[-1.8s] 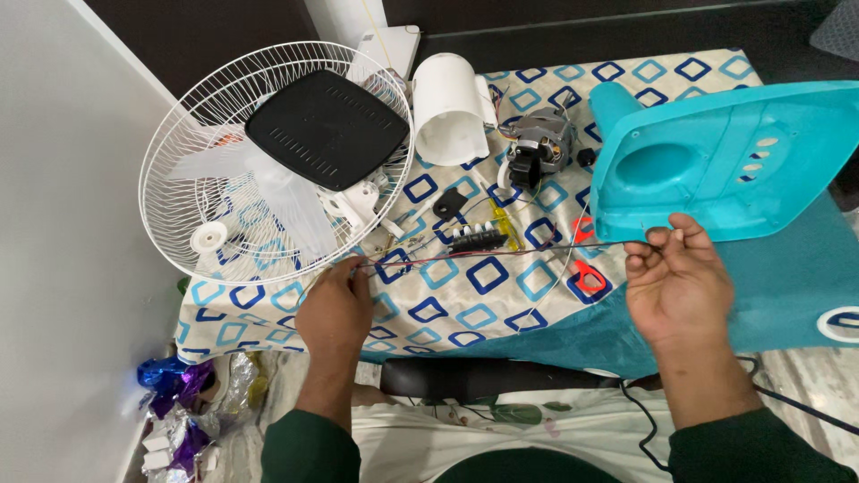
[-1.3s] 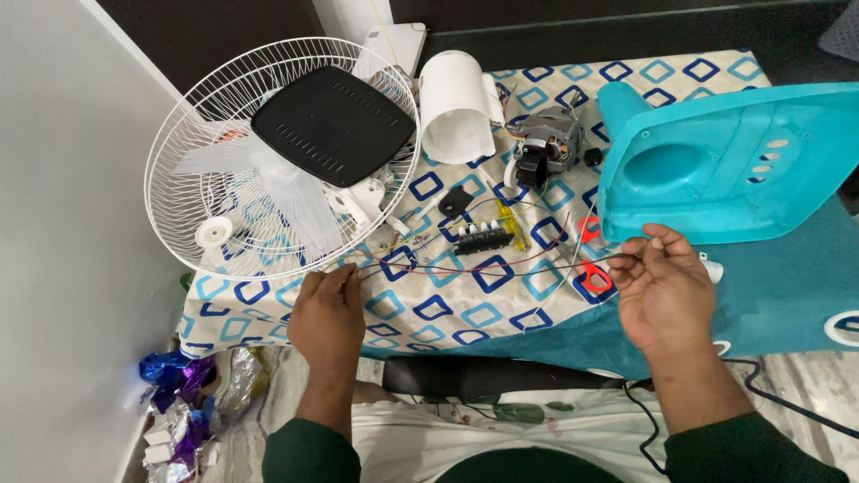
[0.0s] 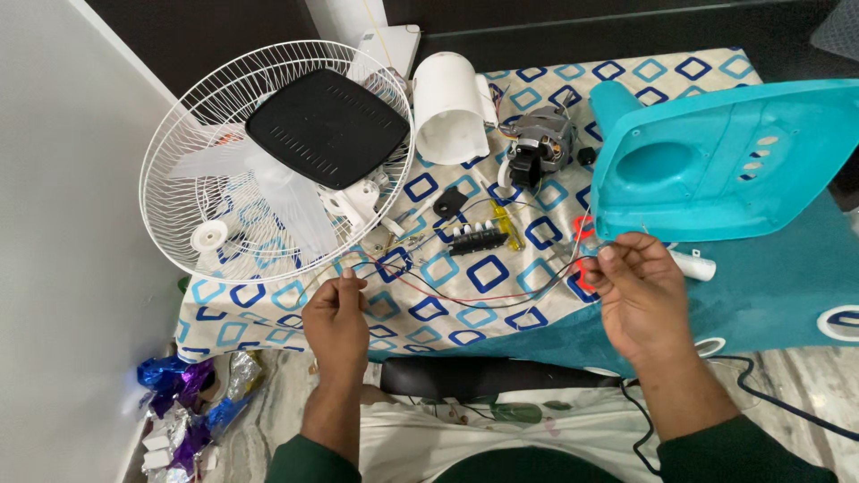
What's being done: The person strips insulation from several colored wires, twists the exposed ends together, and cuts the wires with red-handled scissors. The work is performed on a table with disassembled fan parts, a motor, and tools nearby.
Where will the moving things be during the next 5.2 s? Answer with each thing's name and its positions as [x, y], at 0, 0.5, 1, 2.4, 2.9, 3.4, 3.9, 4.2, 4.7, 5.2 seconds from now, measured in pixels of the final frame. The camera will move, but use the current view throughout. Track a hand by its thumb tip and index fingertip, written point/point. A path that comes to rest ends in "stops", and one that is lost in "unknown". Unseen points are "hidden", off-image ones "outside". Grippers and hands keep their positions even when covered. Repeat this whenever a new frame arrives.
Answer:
red wire: [476, 299] [469, 311] [465, 281] [442, 222] [436, 219] stops
black wire: [517, 303] [513, 325] [525, 335] [566, 333] [564, 331] [537, 363] [550, 347] [548, 353] [520, 394] [522, 399]
white wire: [564, 271] [564, 271] [564, 271] [564, 271] [564, 271] [545, 290] [526, 316] [522, 324] [483, 323] [459, 336]
left hand: [347, 274]/[366, 290] [366, 296]/[371, 317] [433, 296]/[430, 274] [424, 250]/[422, 238] [531, 310]/[530, 305] [514, 327]/[510, 319] [482, 389]/[477, 383] [463, 399]/[467, 380] [485, 277]/[501, 279] [454, 270]/[454, 256]
right hand: [609, 253]/[619, 240] [584, 275]/[597, 255] [617, 277]/[624, 258] [592, 281]/[597, 279] [597, 280]/[590, 287] [549, 298]/[539, 303] [555, 269]/[539, 272] [541, 282]/[527, 285] [487, 360]/[498, 374] [495, 377]/[489, 362]

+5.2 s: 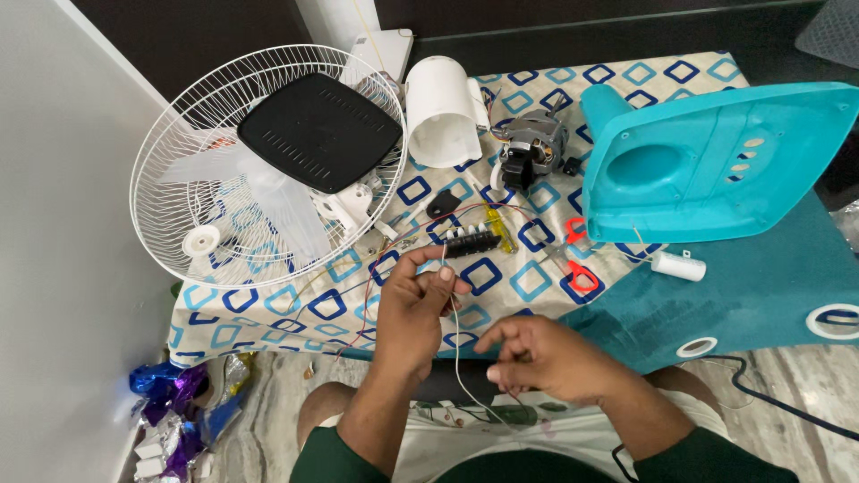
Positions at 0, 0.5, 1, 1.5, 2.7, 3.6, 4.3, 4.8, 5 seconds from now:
black wire: [519, 398] [533, 352] [484, 353] [483, 354] [500, 337] [412, 297] [427, 290] [434, 288] [447, 282]
white wire: [456, 335] [463, 404] [460, 400] [487, 357] [497, 333] [406, 296] [421, 288] [425, 288] [438, 283]
left hand: [450, 270]/[450, 256] [495, 313]/[497, 301] [501, 316]/[504, 313] [499, 317]/[502, 307] [470, 293]/[480, 304] [226, 290]/[239, 289] [236, 290]/[248, 290] [247, 291]/[257, 289] [261, 287]/[272, 285]
right hand: [492, 377]/[486, 362] [514, 312]/[509, 298] [514, 313]/[504, 307] [509, 319]/[499, 322] [502, 315]/[493, 339] [558, 288]/[548, 312] [584, 285]/[571, 297] [585, 281]/[586, 300] [607, 269]/[607, 288]

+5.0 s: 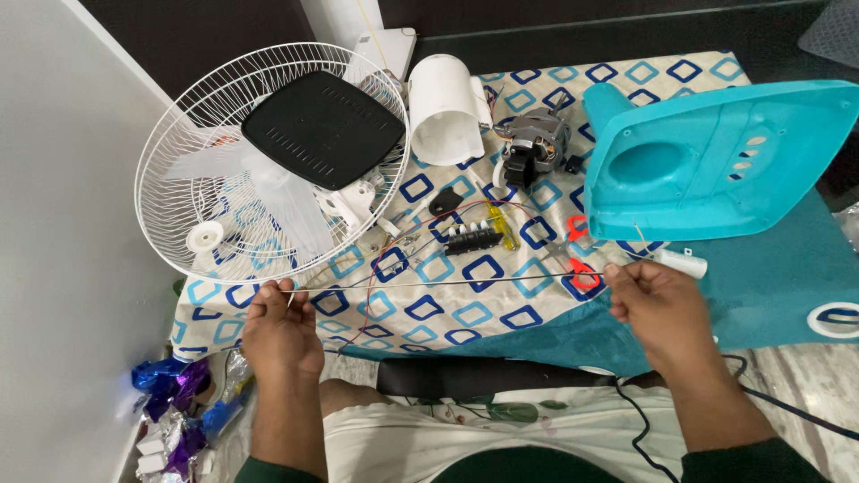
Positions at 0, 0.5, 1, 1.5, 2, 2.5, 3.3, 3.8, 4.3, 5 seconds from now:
black wire: [450, 282] [472, 274] [455, 251] [452, 261] [460, 254] [494, 255] [648, 323] [502, 333] [469, 320] [474, 319]
white wire: [440, 283] [459, 275] [447, 262] [444, 266] [446, 259] stops
left hand: [265, 286]/[276, 285] [295, 288]/[305, 285] [275, 292]/[275, 290] [275, 294]/[270, 295] [293, 294]/[275, 291] [319, 294]/[284, 285] [326, 292]/[304, 293] [511, 313]/[518, 307] [481, 251]/[485, 250] [461, 240]/[469, 243]
right hand: [608, 269]/[609, 288] [649, 242]/[643, 262] [601, 241]/[597, 228] [581, 244]/[576, 236] [604, 258]/[600, 241] [672, 245]/[671, 238] [701, 252]/[687, 254] [522, 303]/[521, 298] [580, 280]/[578, 261] [581, 271]/[581, 243]

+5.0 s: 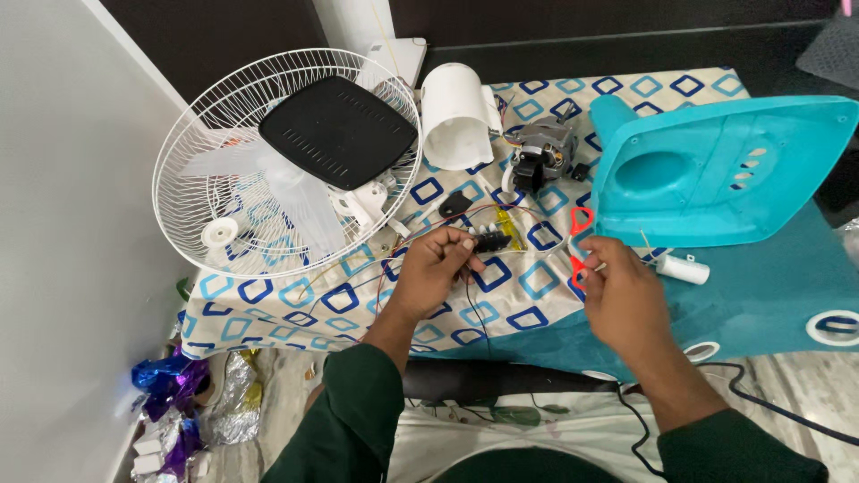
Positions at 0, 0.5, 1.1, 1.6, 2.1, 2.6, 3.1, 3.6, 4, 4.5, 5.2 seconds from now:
red-handled scissors: [573, 241] [598, 224] [507, 278] [525, 272] [524, 257] [518, 268] [514, 270] [516, 271] [527, 263] [522, 274] [521, 272]
black wire: [479, 319] [475, 318] [503, 318] [506, 326] [488, 325] stops
left hand: [469, 241]/[476, 244] [472, 243]/[478, 245] [491, 274]/[499, 273] [499, 277]/[501, 279] [496, 245]/[500, 245] [493, 244]/[500, 241] [496, 248]/[499, 249] stops
right hand: [587, 274]/[588, 246] [605, 255]/[612, 234] [528, 303]/[522, 284] [520, 292]/[522, 277] [522, 280]/[519, 269] [517, 296]/[520, 285] [516, 296]/[516, 285] [518, 299]/[520, 289] [528, 283]/[524, 278] [517, 300]/[521, 290] [523, 294]/[518, 287]

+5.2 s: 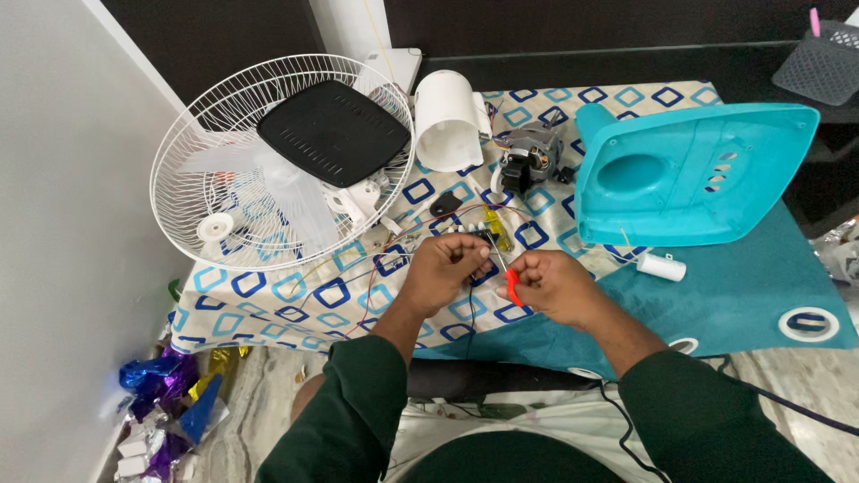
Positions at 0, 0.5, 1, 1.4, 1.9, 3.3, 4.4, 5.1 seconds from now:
red-handled scissors: [509, 271] [508, 278] [520, 297] [518, 298] [519, 300] [522, 299] [526, 303] [529, 311]
black wire: [472, 322] [473, 329] [504, 262] [503, 269] stops
left hand: [485, 251]/[490, 250] [491, 252]/[492, 250] [493, 264]/[496, 253] [495, 276]/[496, 269] [495, 276]/[495, 277] [498, 277]/[499, 273] [501, 279]/[502, 276] [504, 283]/[508, 283]
right hand: [510, 291]/[505, 284] [500, 300]/[504, 288] [509, 327]/[512, 305] [509, 330]/[513, 310] [511, 333]/[516, 313] [520, 331]/[518, 313] [516, 339]/[518, 326] [527, 347]/[522, 330]

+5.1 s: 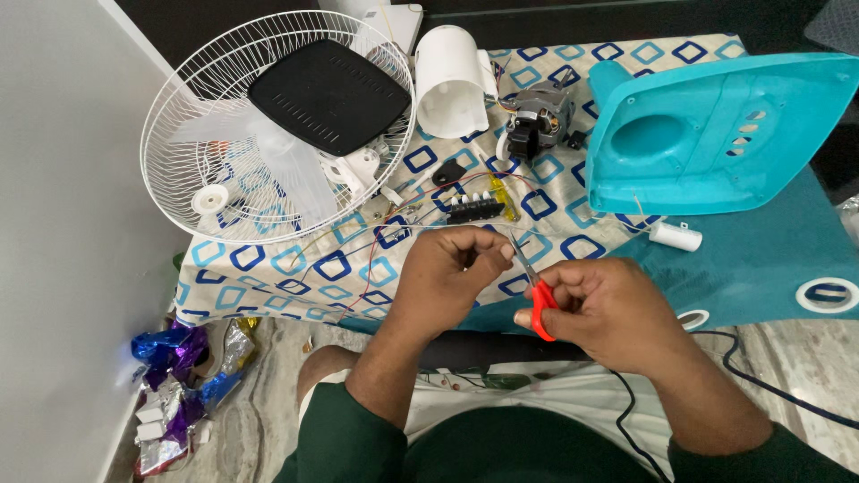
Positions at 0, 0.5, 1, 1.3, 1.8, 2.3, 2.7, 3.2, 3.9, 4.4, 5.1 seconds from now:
red-handled scissors: [536, 282] [535, 281] [550, 250] [570, 251] [559, 258] [556, 260] [643, 207] [567, 215] [765, 187] [499, 288] [493, 332]
black wire: [514, 243] [516, 247] [504, 224] [551, 368] [544, 370] [532, 336] [484, 230] [524, 272] [558, 259] [514, 241] [487, 285]
left hand: [509, 253]/[515, 253] [509, 256]/[508, 250] [493, 233]/[493, 227] [504, 352]/[506, 346] [483, 388]/[488, 376] [501, 343]/[509, 334] [478, 246]/[494, 235] [512, 289]/[529, 280] [439, 304]/[443, 297] [477, 259]/[501, 271] [482, 264]/[493, 271]
right hand: [533, 320]/[529, 302] [529, 318]/[532, 307] [538, 273]/[538, 260] [557, 272]/[558, 258] [541, 279]/[544, 266] [541, 285]/[543, 268] [613, 211]/[613, 204] [543, 235]/[547, 220] [719, 176]/[732, 182] [492, 319]/[491, 299] [495, 364]/[490, 350]

